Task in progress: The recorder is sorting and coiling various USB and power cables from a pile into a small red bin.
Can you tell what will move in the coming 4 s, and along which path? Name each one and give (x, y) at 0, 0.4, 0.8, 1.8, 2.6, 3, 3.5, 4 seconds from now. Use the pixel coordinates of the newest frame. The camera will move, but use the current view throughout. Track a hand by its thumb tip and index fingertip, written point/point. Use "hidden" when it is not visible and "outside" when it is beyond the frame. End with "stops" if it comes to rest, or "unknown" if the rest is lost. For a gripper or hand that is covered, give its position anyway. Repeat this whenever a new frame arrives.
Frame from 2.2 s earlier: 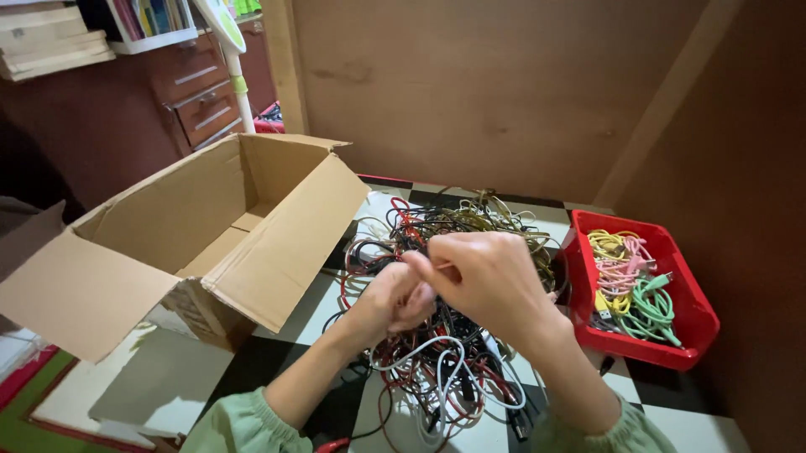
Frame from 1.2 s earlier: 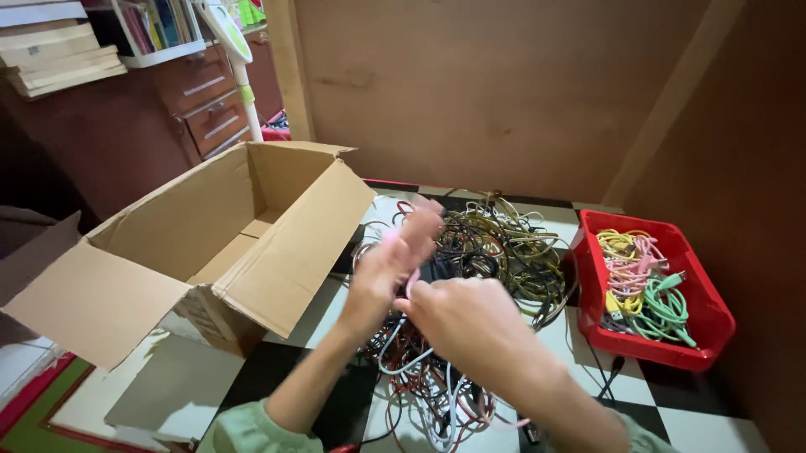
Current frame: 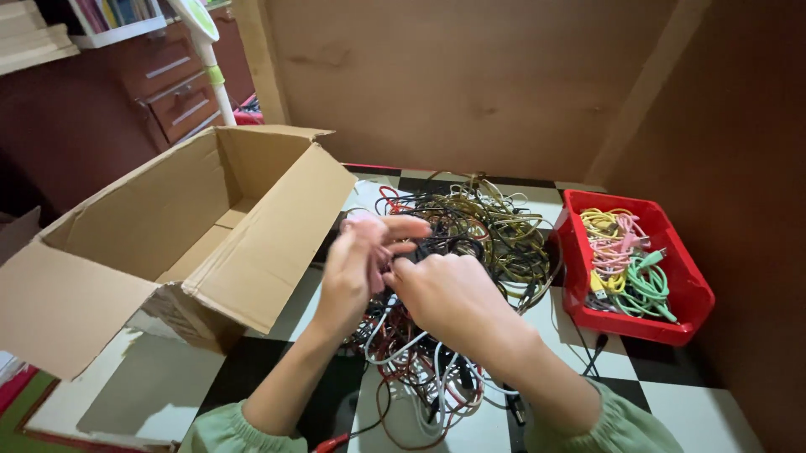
pink USB cable: (375, 249) (428, 299) (399, 267) (384, 243) (389, 241) (398, 229) (398, 233) (402, 247)
left hand: (366, 222)/(406, 235) (427, 275)/(438, 325) (382, 253)/(364, 304) (347, 225)/(381, 238) (355, 219)/(388, 229) (371, 221)/(396, 237) (372, 224)/(391, 242) (383, 238)/(397, 250)
right hand: (403, 282)/(417, 287) (435, 269)/(470, 258) (411, 256)/(400, 267) (423, 247)/(413, 231) (404, 257)/(399, 245) (412, 238)/(405, 220) (407, 233)/(399, 221) (407, 246)/(400, 231)

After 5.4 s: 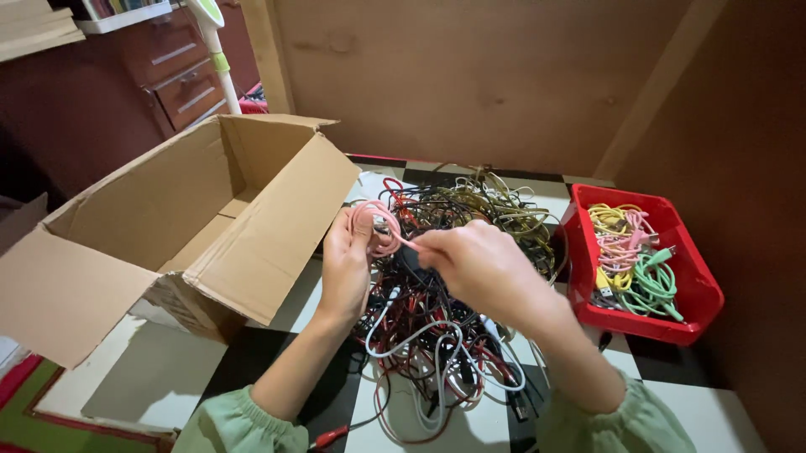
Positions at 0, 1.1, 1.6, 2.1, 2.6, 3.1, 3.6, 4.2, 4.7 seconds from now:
pink USB cable: (378, 229) (399, 222) (388, 230) (385, 232) (397, 232) (413, 249) (399, 240) (407, 244) (394, 242)
left hand: (363, 211)/(381, 214) (381, 214)/(390, 224) (372, 211)/(389, 218) (359, 210)/(379, 221) (366, 211)/(390, 217) (398, 230)/(417, 238) (394, 224)/(401, 220) (395, 225)/(400, 234) (368, 215)/(394, 228)
right hand: (429, 249)/(417, 245) (417, 227)/(410, 215) (404, 232)/(387, 234) (394, 240)/(401, 225) (417, 222)/(416, 215) (418, 240)/(414, 218) (413, 245)/(402, 224) (424, 246)/(401, 218) (417, 241)/(408, 196)

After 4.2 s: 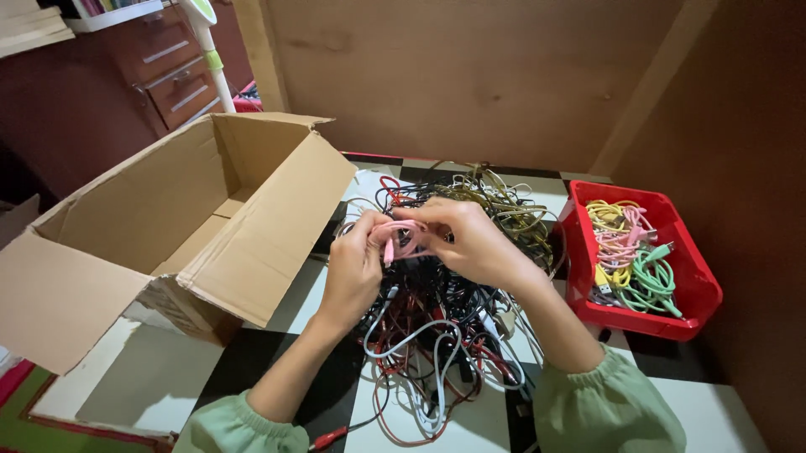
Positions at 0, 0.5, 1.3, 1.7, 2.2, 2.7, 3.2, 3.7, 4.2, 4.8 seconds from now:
pink USB cable: (399, 239) (386, 238) (367, 238) (358, 229) (367, 233) (378, 231) (397, 234) (400, 227) (404, 242) (427, 225)
left hand: (387, 220)/(393, 229) (360, 210)/(386, 223) (343, 207)/(366, 217) (345, 203)/(358, 213) (351, 210)/(358, 219) (367, 213)/(378, 219) (393, 224)/(392, 220) (393, 222)/(389, 217) (395, 227)/(393, 224) (402, 230)/(416, 218)
right hand: (417, 241)/(394, 213) (409, 236)/(400, 191) (398, 238)/(392, 233) (374, 236)/(374, 221) (372, 234)/(374, 226) (385, 232)/(396, 230) (407, 215)/(415, 204) (399, 223)/(397, 202) (415, 227)/(407, 213) (439, 206)/(432, 191)

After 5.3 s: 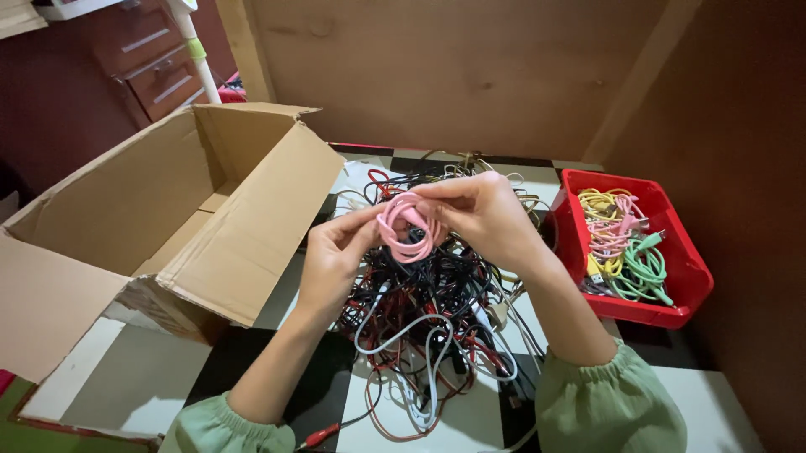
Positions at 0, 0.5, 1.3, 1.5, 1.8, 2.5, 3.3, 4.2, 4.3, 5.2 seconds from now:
pink USB cable: (409, 226) (404, 232) (393, 241) (401, 228) (399, 217) (411, 266) (398, 263) (399, 253) (397, 254) (391, 244)
left hand: (375, 220)/(392, 207) (389, 229)/(401, 219) (395, 244)/(406, 234) (394, 239)/(409, 222) (383, 234)/(392, 221) (404, 252)/(401, 246) (395, 233)/(391, 256) (395, 239)/(399, 229) (392, 235)/(396, 229) (383, 229)/(381, 214)
right hand: (422, 207)/(409, 194) (402, 241)/(398, 205) (411, 241)/(412, 240) (417, 231)/(420, 218) (422, 207)/(414, 157) (422, 267)/(426, 249) (400, 262)/(407, 251) (416, 225)/(413, 238) (418, 224)/(417, 239) (406, 240)/(403, 230)

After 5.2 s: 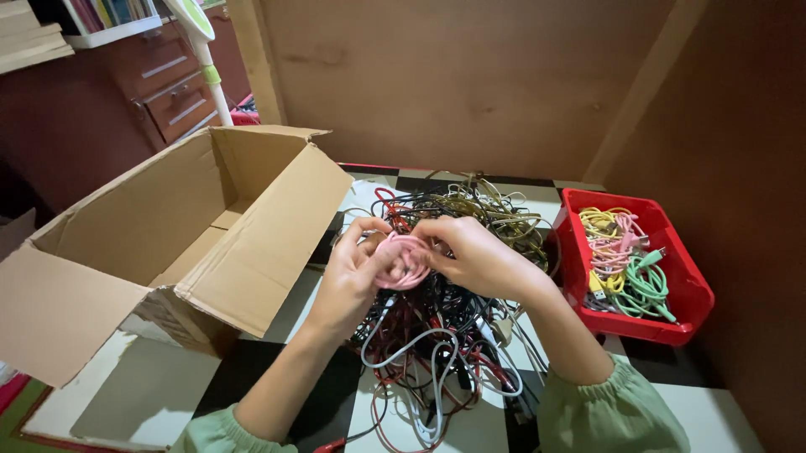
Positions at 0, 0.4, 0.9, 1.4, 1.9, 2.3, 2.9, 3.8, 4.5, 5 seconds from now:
pink USB cable: (401, 260) (399, 261) (385, 272) (382, 259) (386, 258) (394, 237) (390, 233) (383, 232) (382, 259) (413, 256)
left hand: (393, 246)/(391, 232) (379, 237)/(382, 235) (369, 231)/(371, 233) (390, 242)/(391, 237) (380, 230)/(384, 234) (382, 238)/(396, 238) (360, 232)/(387, 243) (356, 230)/(381, 232) (355, 229)/(380, 244) (400, 235)/(414, 243)
right hand: (415, 257)/(413, 247) (409, 262)/(415, 255) (392, 285)/(389, 264) (398, 256)/(401, 240) (396, 256)/(400, 237) (408, 224)/(413, 215) (406, 228)/(414, 221) (399, 246)/(406, 225) (400, 262)/(401, 248) (434, 247)/(429, 229)

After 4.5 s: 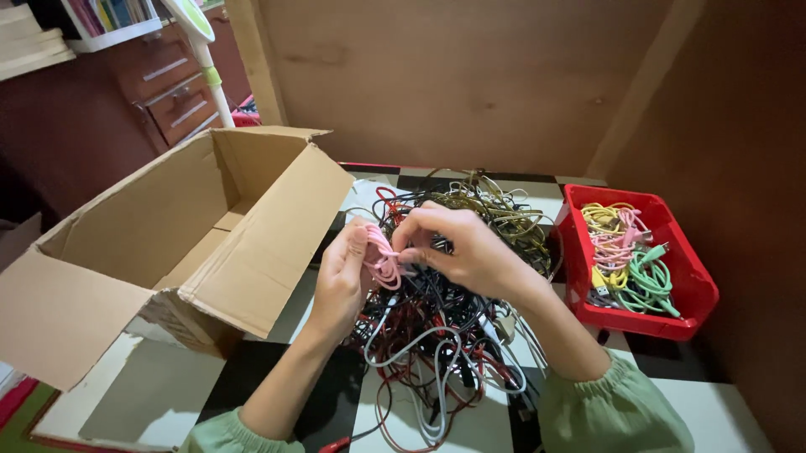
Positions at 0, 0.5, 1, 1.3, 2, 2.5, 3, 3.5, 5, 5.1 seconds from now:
pink USB cable: (383, 257) (414, 254) (499, 269) (563, 273) (639, 223) (641, 220) (665, 227) (650, 264) (618, 205) (620, 205)
left hand: (355, 227)/(380, 242) (401, 233)/(414, 241) (484, 234)/(501, 235) (550, 257)/(555, 252) (624, 228)/(630, 223) (625, 222)/(628, 215) (633, 220)/(631, 203) (621, 266)/(616, 264) (590, 205)/(599, 193) (593, 206)/(600, 192)
right hand: (400, 260)/(401, 246) (435, 245)/(429, 227) (502, 250)/(493, 219) (570, 255)/(554, 229) (642, 207)/(626, 191) (653, 203)/(632, 185) (669, 215)/(650, 200) (639, 254)/(622, 242) (619, 180)/(627, 181) (628, 171)/(634, 174)

